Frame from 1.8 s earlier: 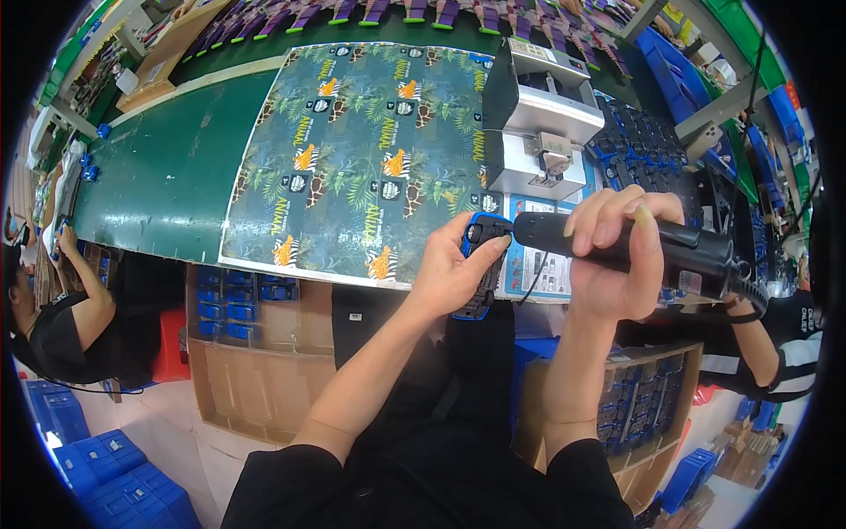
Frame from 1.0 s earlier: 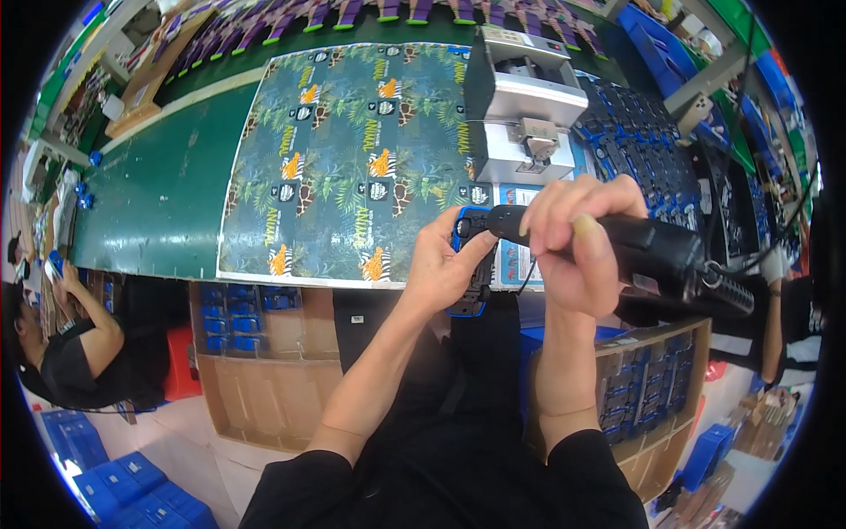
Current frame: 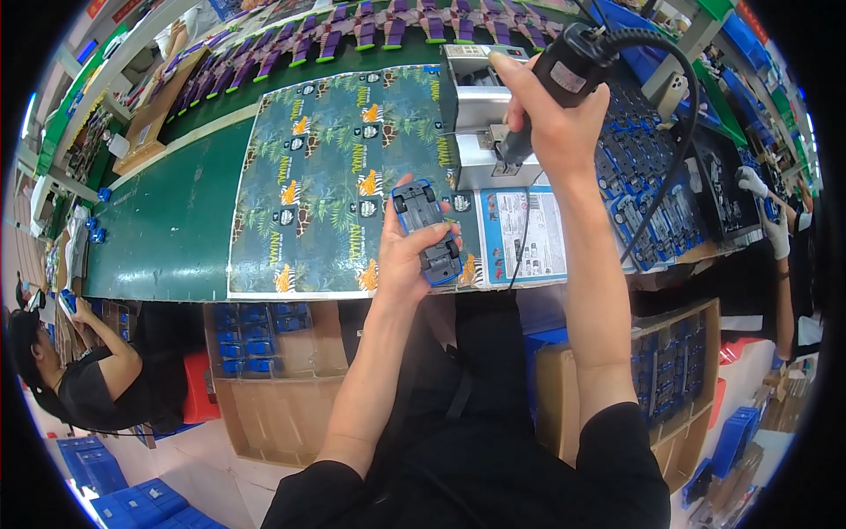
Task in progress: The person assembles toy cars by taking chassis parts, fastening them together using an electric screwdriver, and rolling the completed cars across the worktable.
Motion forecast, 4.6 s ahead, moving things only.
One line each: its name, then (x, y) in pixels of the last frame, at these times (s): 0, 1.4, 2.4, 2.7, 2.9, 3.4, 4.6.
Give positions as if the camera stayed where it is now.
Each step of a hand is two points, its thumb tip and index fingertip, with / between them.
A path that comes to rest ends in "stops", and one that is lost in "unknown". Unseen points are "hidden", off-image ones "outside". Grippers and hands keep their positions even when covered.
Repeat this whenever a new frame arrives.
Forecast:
black electric screwdriver: (555, 86) (528, 259) (591, 211) (600, 218) (599, 215) (598, 218) (709, 325)
blue toy car: (427, 233) (352, 247) (307, 284) (371, 282) (393, 272) (322, 243) (97, 254)
left hand: (444, 229)/(411, 179) (461, 215)/(442, 180) (351, 194)/(405, 186) (410, 200)/(424, 192) (428, 220)/(428, 195) (403, 187)/(406, 167) (553, 286)/(553, 261)
right hand: (500, 68)/(515, 89) (525, 277)/(523, 239) (577, 178)/(581, 183) (581, 187)/(589, 190) (580, 186)/(586, 190) (588, 189)/(592, 187) (714, 335)/(708, 304)

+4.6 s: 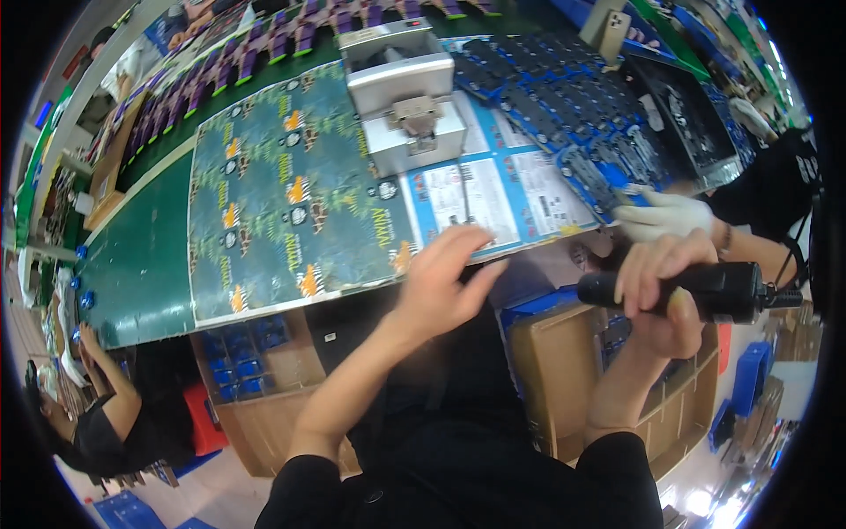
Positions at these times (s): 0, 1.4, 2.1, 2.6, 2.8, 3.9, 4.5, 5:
black electric screwdriver: (677, 291) (460, 68) (450, 162) (378, 209) (377, 211) (460, 117) (462, 80) (436, 84)
blue toy car: (591, 185) (304, 268) (319, 272) (325, 276) (325, 276) (299, 273) (312, 259) (322, 243)
left hand: (497, 266)/(490, 240) (289, 231)/(317, 222) (370, 238)/(365, 224) (375, 243)/(372, 224) (376, 242)/(375, 226) (339, 248)/(346, 218) (357, 255)/(343, 207) (360, 232)/(343, 188)
right hand: (683, 304)/(673, 263) (400, 44)/(416, 51) (476, 98)/(459, 108) (368, 181)/(374, 165) (354, 192)/(372, 175) (471, 63)/(442, 65) (420, 47)/(424, 46) (385, 67)/(401, 82)

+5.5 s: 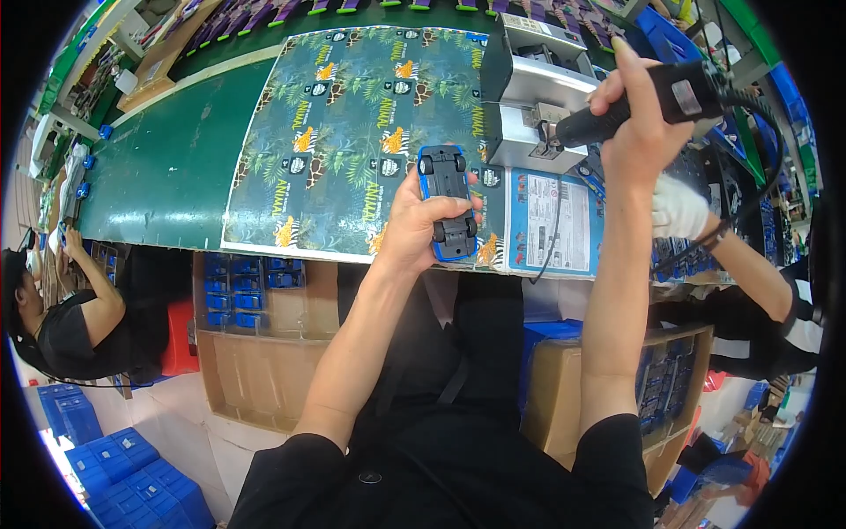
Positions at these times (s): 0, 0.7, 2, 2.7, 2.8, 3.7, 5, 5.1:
black electric screwdriver: (637, 103) (641, 105) (558, 259) (541, 273) (548, 295) (613, 222) (591, 227) (583, 222)
blue toy car: (448, 204) (466, 195) (406, 194) (388, 205) (389, 209) (372, 179) (100, 224) (77, 215)
left hand: (465, 201)/(454, 160) (460, 197)/(454, 161) (467, 183)/(464, 165) (458, 178)/(465, 167) (455, 172)/(467, 165) (358, 137)/(416, 141) (260, 172)/(217, 131) (237, 160)/(190, 143)
right hand: (624, 50)/(616, 74) (621, 54)/(614, 76) (524, 281)/(556, 242) (503, 310)/(537, 260) (512, 328)/(546, 271) (607, 194)/(611, 192) (630, 179)/(618, 191) (622, 172)/(613, 186)

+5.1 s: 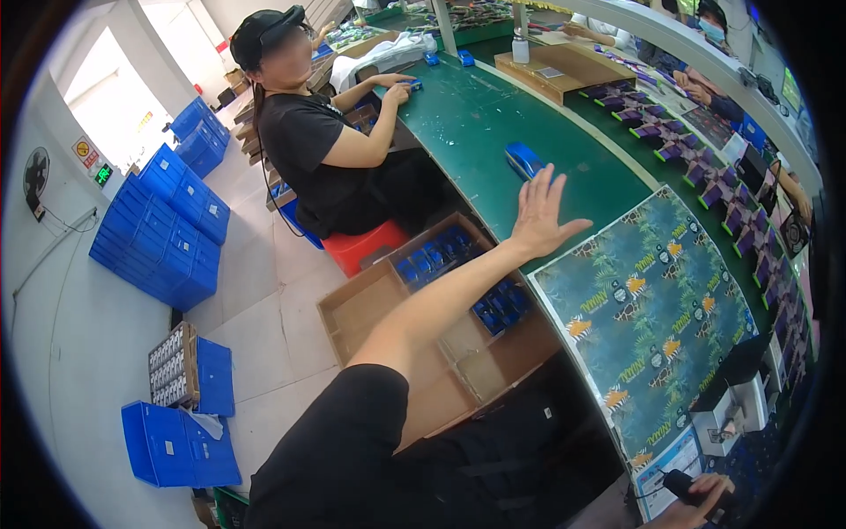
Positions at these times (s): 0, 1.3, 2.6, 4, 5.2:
black electric screwdriver: (693, 491) (687, 526) outside (710, 472) (737, 485)
blue toy car: hidden hidden (645, 386) (659, 456) (648, 429)
left hand: (590, 240)/(574, 186) (594, 309)/(605, 298) (662, 347)/(670, 360) (671, 462)/(685, 445) (673, 424)/(674, 417)
right hand: (730, 481)/(719, 485) (697, 514)/(700, 513) unknown

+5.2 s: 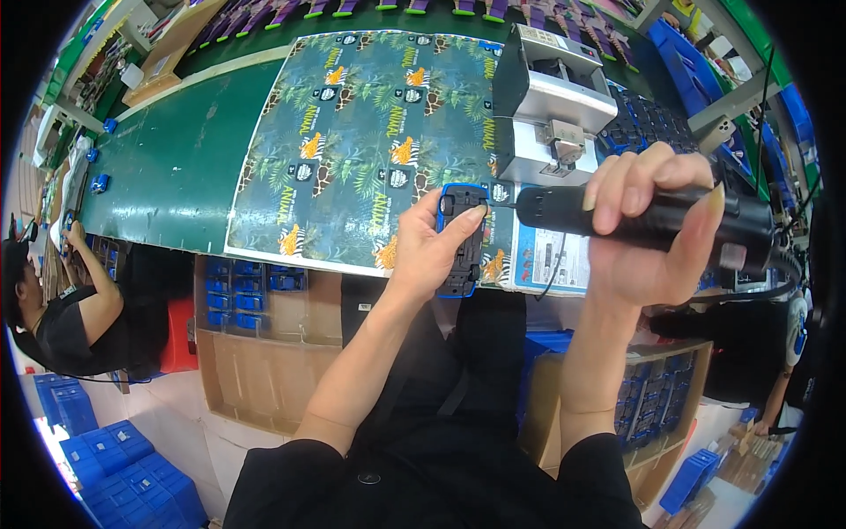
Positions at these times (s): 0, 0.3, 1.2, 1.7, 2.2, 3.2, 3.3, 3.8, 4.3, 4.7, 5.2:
black electric screwdriver: (645, 218) (610, 212) (600, 254) (676, 151) (652, 190) (549, 263) (549, 260) (612, 257) (610, 232) stops
blue toy car: (460, 241) (461, 243) (462, 252) (434, 215) (437, 211) (436, 211) (436, 211) (429, 212) (409, 215) (417, 212) (419, 213)
left hand: (481, 211)/(479, 203) (484, 214)/(481, 207) (483, 227)/(485, 215) (451, 219)/(433, 167) (455, 212)/(436, 170) (455, 210)/(441, 172) (455, 208)/(441, 173) (382, 166)/(436, 168) (402, 204)/(429, 181) (417, 196)/(434, 174) (400, 186)/(432, 185)
right hand: (696, 197)/(669, 173) (656, 198)/(610, 170) (592, 251)/(574, 214) (682, 101)/(673, 106) (682, 144)/(651, 142) (560, 304)/(547, 247) (562, 303)/(549, 243) (646, 252)/(621, 223) (583, 206)/(593, 201) (579, 211)/(592, 206) (576, 208)/(590, 206)

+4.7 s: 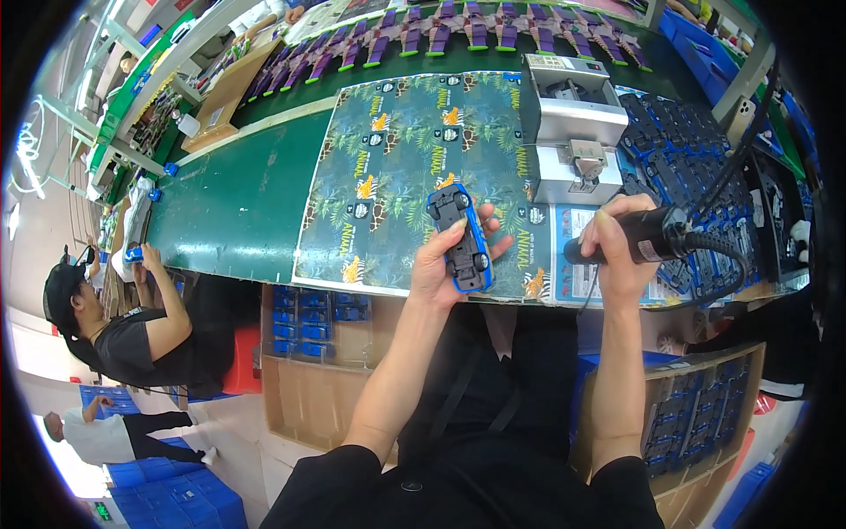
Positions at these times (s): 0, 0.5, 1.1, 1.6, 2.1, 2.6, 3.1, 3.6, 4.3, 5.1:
black electric screwdriver: (632, 238) (629, 237) (634, 233) (638, 246) (623, 232) (598, 209) (634, 207) (591, 216) (604, 253) hidden
blue toy car: (461, 238) (463, 238) (489, 248) (518, 268) (493, 257) (489, 253) (503, 237) (517, 250) (538, 246) (506, 273)
left hand: (459, 224)/(474, 202) (444, 216)/(472, 213) (501, 233)/(502, 222) (531, 238)/(536, 234) (507, 216)/(516, 221) (492, 211)/(507, 215) (518, 216)/(516, 208) (530, 233)/(520, 224) (547, 243)/(540, 230) (521, 242)/(517, 233)
right hand: (596, 219)/(610, 213) (594, 217)/(609, 213) (596, 215)/(611, 211) (629, 219)/(635, 220) (615, 202)/(618, 199) (652, 211)/(598, 163) (689, 178)/(647, 154) (647, 182)/(621, 179) (627, 239)/(612, 216) unknown

